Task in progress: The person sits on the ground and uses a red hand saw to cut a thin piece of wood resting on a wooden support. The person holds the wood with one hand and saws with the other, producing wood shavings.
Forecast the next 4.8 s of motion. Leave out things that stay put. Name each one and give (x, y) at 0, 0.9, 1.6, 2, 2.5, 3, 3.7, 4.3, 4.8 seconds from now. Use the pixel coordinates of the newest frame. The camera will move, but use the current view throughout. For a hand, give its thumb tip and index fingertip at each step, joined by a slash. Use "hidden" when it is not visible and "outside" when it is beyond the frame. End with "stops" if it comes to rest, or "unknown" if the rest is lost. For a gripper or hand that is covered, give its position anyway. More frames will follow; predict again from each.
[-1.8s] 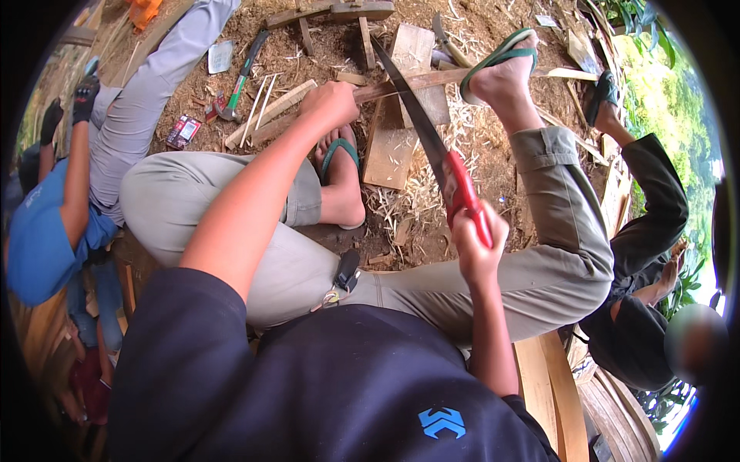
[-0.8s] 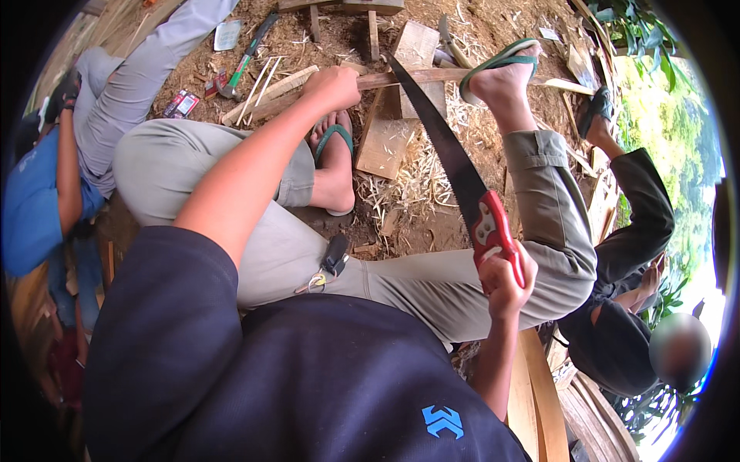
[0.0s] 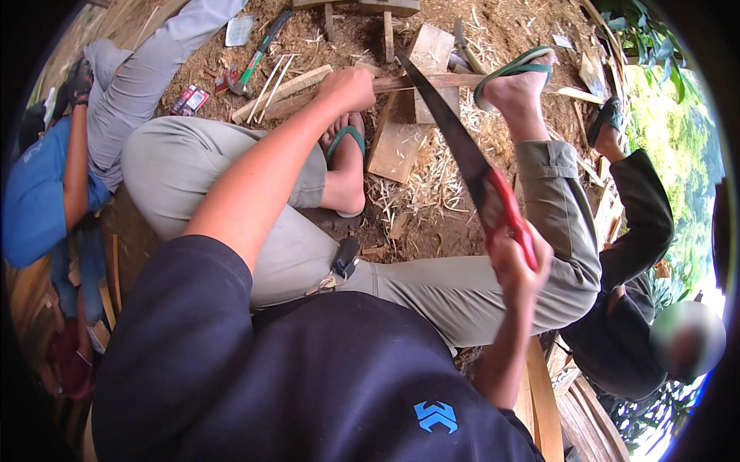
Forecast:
red-handled hand saw: (478, 171) (504, 187) (492, 179) (496, 172) (479, 140) (473, 148) (490, 167) (497, 167) (463, 136)
right hand: (509, 241)/(503, 234) (540, 248)/(526, 242) (531, 257)/(524, 258) (526, 238)/(517, 237) (510, 203)/(502, 195) (514, 203)/(505, 197) (508, 217)/(499, 209) (509, 216)/(510, 202) (473, 197)/(474, 198)

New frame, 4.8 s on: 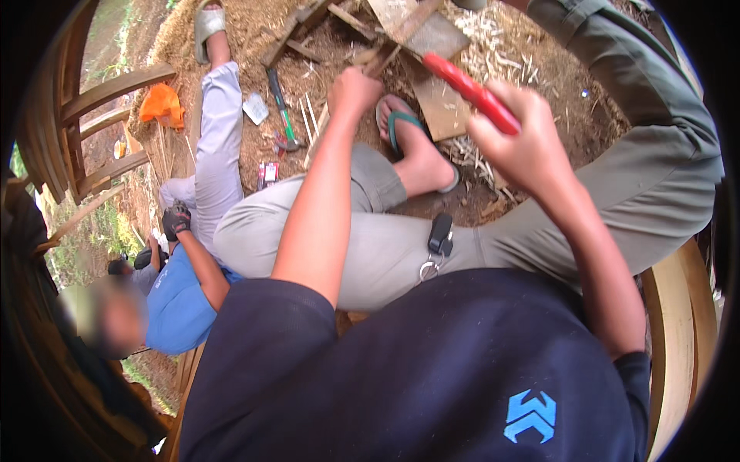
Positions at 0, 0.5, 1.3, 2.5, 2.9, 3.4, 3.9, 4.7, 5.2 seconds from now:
red-handled hand saw: (437, 66) (482, 84) (485, 95) (467, 85) (492, 86) (493, 105) (437, 67) (432, 60) (543, 124)
long thin wooden strip: (421, 15) (414, 17) (414, 13) (425, 7) (420, 5) (419, 4) (422, 2) outside (414, 3)
right hand: (499, 117)/(507, 115) (535, 138)/(527, 121) (533, 158)/(533, 144) (511, 139)/(518, 129) (525, 137)/(527, 126) (530, 162)/(536, 152) (522, 141)/(524, 134) (499, 125)/(505, 119) (604, 210)/(606, 207)

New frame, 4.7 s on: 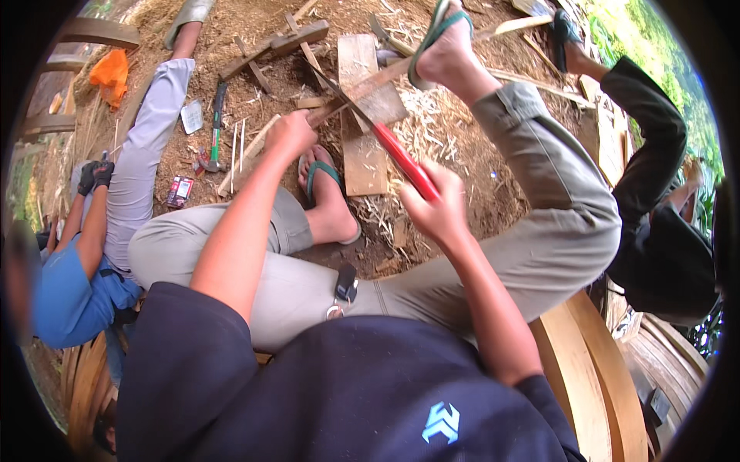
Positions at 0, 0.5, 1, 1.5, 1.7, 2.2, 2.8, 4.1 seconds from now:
red-handled hand saw: (375, 128) (453, 197) (506, 198) (533, 257) (571, 284) (629, 220) (408, 134) (397, 125)
long thin wooden strip: (391, 73) (383, 76) (384, 75) (391, 94) (377, 143) (377, 143) (403, 71) (389, 70)
left hand: (306, 133)/(305, 122) (311, 139)/(306, 127) (320, 136)/(311, 118) (348, 134)/(350, 129) (330, 116)/(336, 109) (118, 100)/(127, 83) (291, 154)/(288, 121) (297, 162)/(289, 128)
right hand: (415, 194)/(420, 189) (496, 266)/(497, 264) (522, 288)/(530, 291) (527, 345)/(532, 345) (551, 366)/(551, 366) (608, 301)/(598, 254) (443, 167)/(441, 177) (431, 167)/(438, 190)

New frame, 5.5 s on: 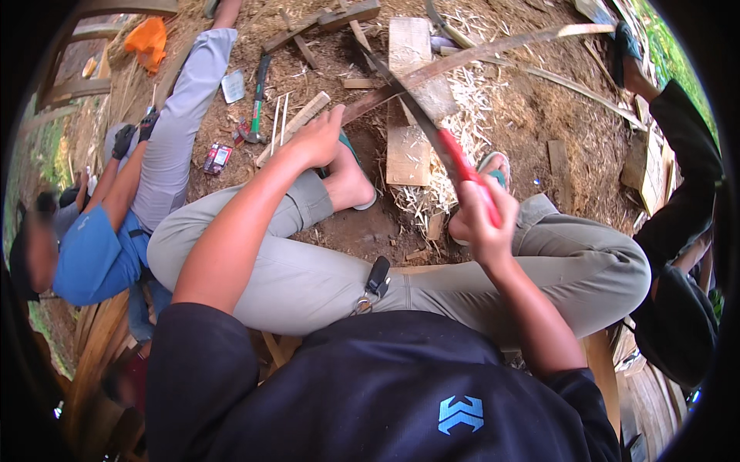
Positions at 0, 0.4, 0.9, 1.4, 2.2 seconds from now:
red-handled hand saw: (437, 134) (432, 130) (424, 119) (408, 113) (414, 125)
long thin wooden strip: (430, 70) (435, 70) (455, 72) (449, 110) (444, 74)
left hand: (328, 135)/(337, 107) (323, 137)/(338, 105) (337, 135)/(344, 101) (361, 147)/(369, 115) (349, 128)/(339, 105)
right hand: (465, 184)/(468, 201) (456, 177)/(462, 194) (450, 167)/(457, 162) (432, 152)/(442, 145) (436, 170)/(444, 176)

